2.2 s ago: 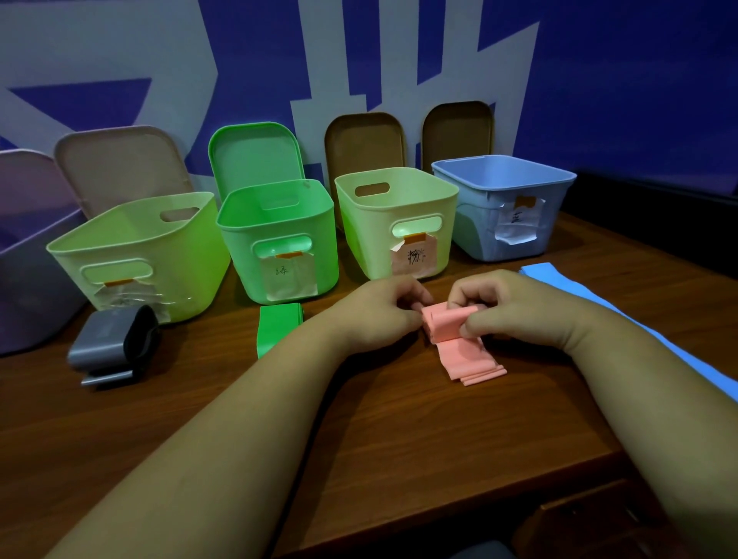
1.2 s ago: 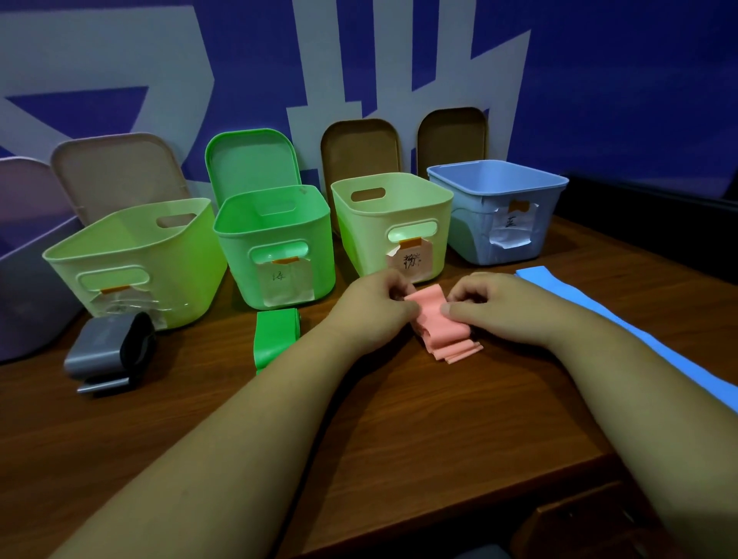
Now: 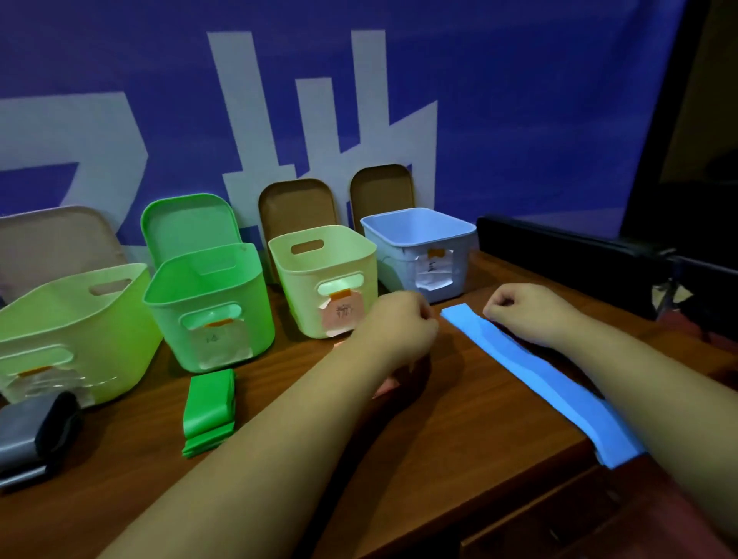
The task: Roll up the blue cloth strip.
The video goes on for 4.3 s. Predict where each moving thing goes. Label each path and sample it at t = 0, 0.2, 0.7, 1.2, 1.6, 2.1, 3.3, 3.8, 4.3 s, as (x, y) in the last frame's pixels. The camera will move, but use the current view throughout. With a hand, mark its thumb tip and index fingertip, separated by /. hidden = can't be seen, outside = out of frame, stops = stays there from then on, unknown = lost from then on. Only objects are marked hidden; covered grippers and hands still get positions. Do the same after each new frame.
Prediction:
blue cloth strip: (542, 378) (542, 378) (553, 373) (554, 372) (564, 376) (571, 387) (559, 377) (511, 345) (516, 345)
left hand: (424, 318)/(428, 325) (446, 310)/(440, 314) (456, 306)/(453, 300) (492, 330)/(481, 300) (482, 335)/(491, 314) (487, 332)/(501, 327) (491, 323)/(492, 308) (461, 303)/(455, 285) (489, 338)/(474, 288)
right hand: (486, 312)/(490, 320) (488, 319)/(490, 322) (491, 317)/(494, 317) (497, 309)/(488, 300) (520, 323)/(513, 317) (542, 349)/(532, 351) (523, 338)/(520, 318) (481, 315)/(472, 285) (497, 314)/(494, 305)

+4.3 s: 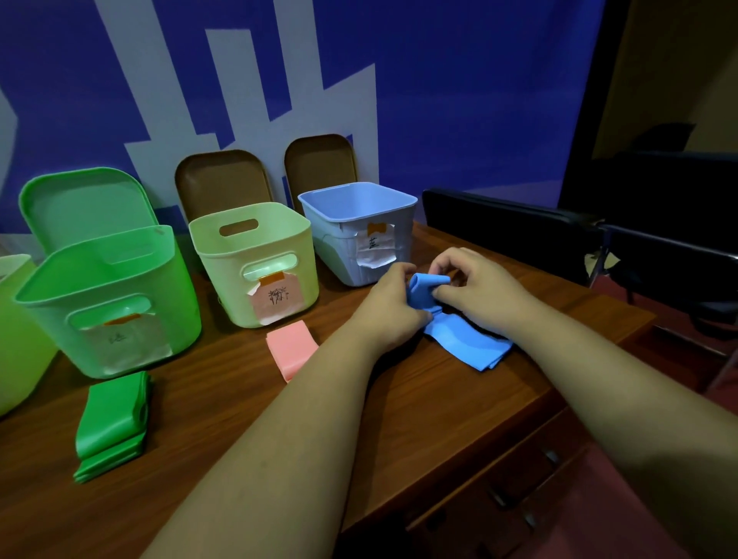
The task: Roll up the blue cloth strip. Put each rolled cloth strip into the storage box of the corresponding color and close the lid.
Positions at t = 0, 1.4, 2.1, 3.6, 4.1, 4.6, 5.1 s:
pink cloth strip: (292, 349) (292, 349) (292, 349) (292, 349) (292, 349) (292, 349) (312, 339)
blue cloth strip: (450, 323) (466, 340) (463, 334) (454, 227) (373, 193) (368, 212) (364, 253)
left hand: (429, 316)/(413, 264) (458, 323)/(447, 318) (452, 312)/(441, 308) (433, 198)/(430, 196) (318, 262)/(332, 249) (278, 330)/(286, 312) (287, 318)/(295, 305)
right hand: (436, 290)/(432, 281) (479, 330)/(480, 322) (475, 327)/(475, 326) (477, 192)/(484, 204) (395, 163)/(372, 155) (375, 182)/(354, 190) (363, 225)/(343, 233)

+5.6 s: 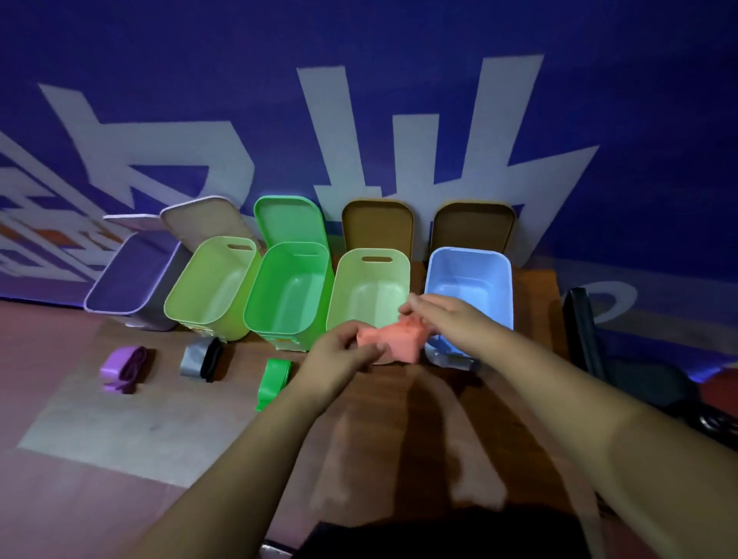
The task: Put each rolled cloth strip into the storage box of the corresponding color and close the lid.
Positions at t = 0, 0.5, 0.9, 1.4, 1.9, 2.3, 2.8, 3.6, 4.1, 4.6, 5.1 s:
pink cloth strip: (393, 342) (367, 320) (359, 314) (361, 330) (364, 322) stops
green cloth strip: (273, 383) (273, 383) (273, 383) (279, 386) (278, 389) (288, 347) (261, 348) (249, 297) (268, 319) (264, 313) hidden
gray cloth strip: (201, 358) (201, 358) (201, 358) (201, 358) (201, 358) (201, 358) (201, 358) (201, 358) (198, 363) (194, 369) (191, 374)
left hand: (383, 349)/(378, 345) (346, 350)/(343, 345) (267, 376)/(278, 358) (278, 365)/(286, 353) (276, 386)/(272, 377) (286, 352)/(280, 347) (259, 357)/(256, 344) (198, 353)/(200, 354) (184, 361)/(205, 340) (189, 375)/(197, 346) (184, 377)/(175, 361)
right hand: (402, 296)/(399, 315) (378, 316)/(390, 307) (366, 313)/(362, 307) (360, 323)/(361, 311) (338, 304)/(338, 313) (292, 353)/(302, 323) (279, 341)/(283, 332) (273, 296)/(277, 288) (286, 319)/(290, 310) (287, 313)/(291, 300) (241, 302)/(241, 312)

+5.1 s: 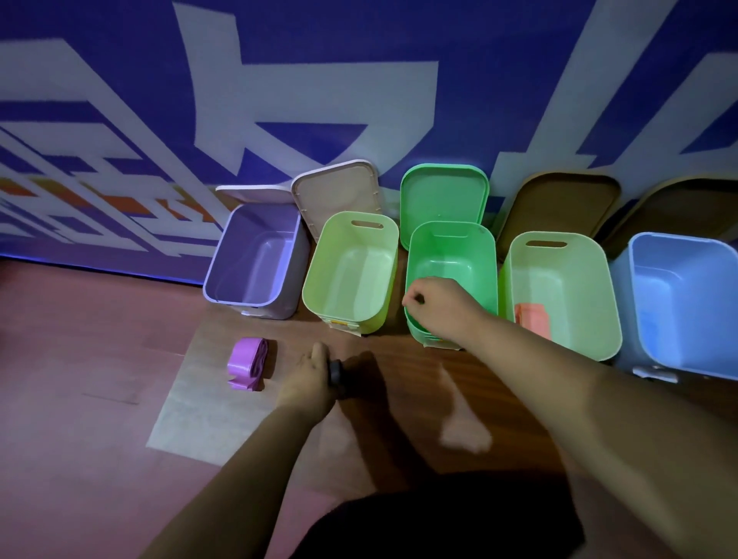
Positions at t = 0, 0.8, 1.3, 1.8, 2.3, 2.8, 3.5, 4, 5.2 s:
gray cloth strip: (336, 375) (346, 310) (353, 280) (349, 302) (347, 297) (329, 290) stops
purple cloth strip: (247, 363) (247, 363) (249, 362) (252, 361) (251, 376) (278, 334) (271, 296) (244, 258) (223, 273)
left hand: (336, 380)/(324, 362) (341, 323)/(336, 307) (258, 343)/(267, 344) (238, 353)/(252, 329) (250, 358)/(254, 335) (268, 353)/(272, 326) (257, 327)/(257, 299) (202, 283)/(203, 278) (193, 232)/(193, 225)
right hand: (413, 299)/(413, 311) (358, 317)/(359, 295) (359, 279)/(355, 266) (350, 288)/(343, 281) (343, 278)/(353, 269) (319, 284)/(311, 286) (282, 300)/(269, 280) (255, 261)/(247, 246) (244, 218)/(240, 218)

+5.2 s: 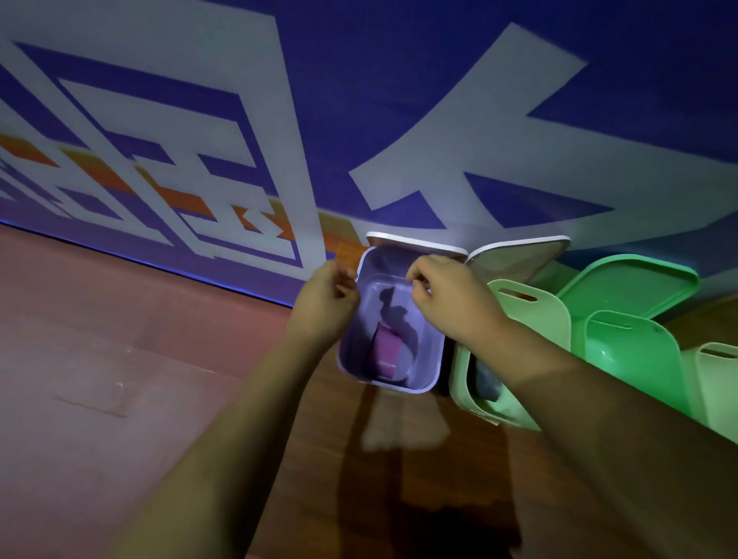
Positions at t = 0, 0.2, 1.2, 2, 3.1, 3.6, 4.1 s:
pale lilac box lid: (416, 244) (411, 244) (401, 300) (396, 321) stops
left hand: (350, 288)/(353, 280) (372, 253)/(371, 212) (372, 354)/(366, 357) (361, 388)/(359, 385) (380, 384)/(371, 364) (498, 261)/(504, 238) (514, 242)/(517, 235)
right hand: (422, 284)/(415, 282) (445, 264)/(442, 250) (436, 372)/(433, 363) (434, 401)/(424, 392) (441, 393)/(432, 381) (576, 274)/(569, 263) (582, 262)/(575, 251)

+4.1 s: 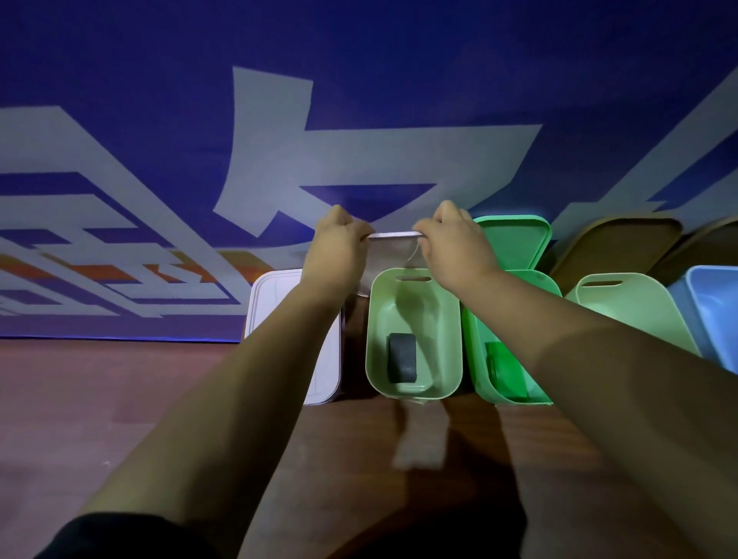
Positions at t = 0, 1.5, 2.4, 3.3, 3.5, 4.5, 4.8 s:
pale pink box lid: (391, 254) (412, 331) stops
green box lid: (511, 242) (511, 242) (498, 243) (518, 290) (511, 307) (513, 330) (512, 330)
left hand: (362, 235)/(368, 228) (384, 402)/(390, 389) (478, 251)/(478, 228) (534, 329)/(523, 319) (518, 376)/(513, 368) (520, 409)/(530, 397) (526, 409)/(531, 393)
right hand: (425, 237)/(421, 228) (451, 399)/(445, 389) (549, 250)/(552, 219) (598, 326)/(589, 306) (592, 367)/(584, 351) (595, 417)/(576, 395) (596, 414)/(580, 399)

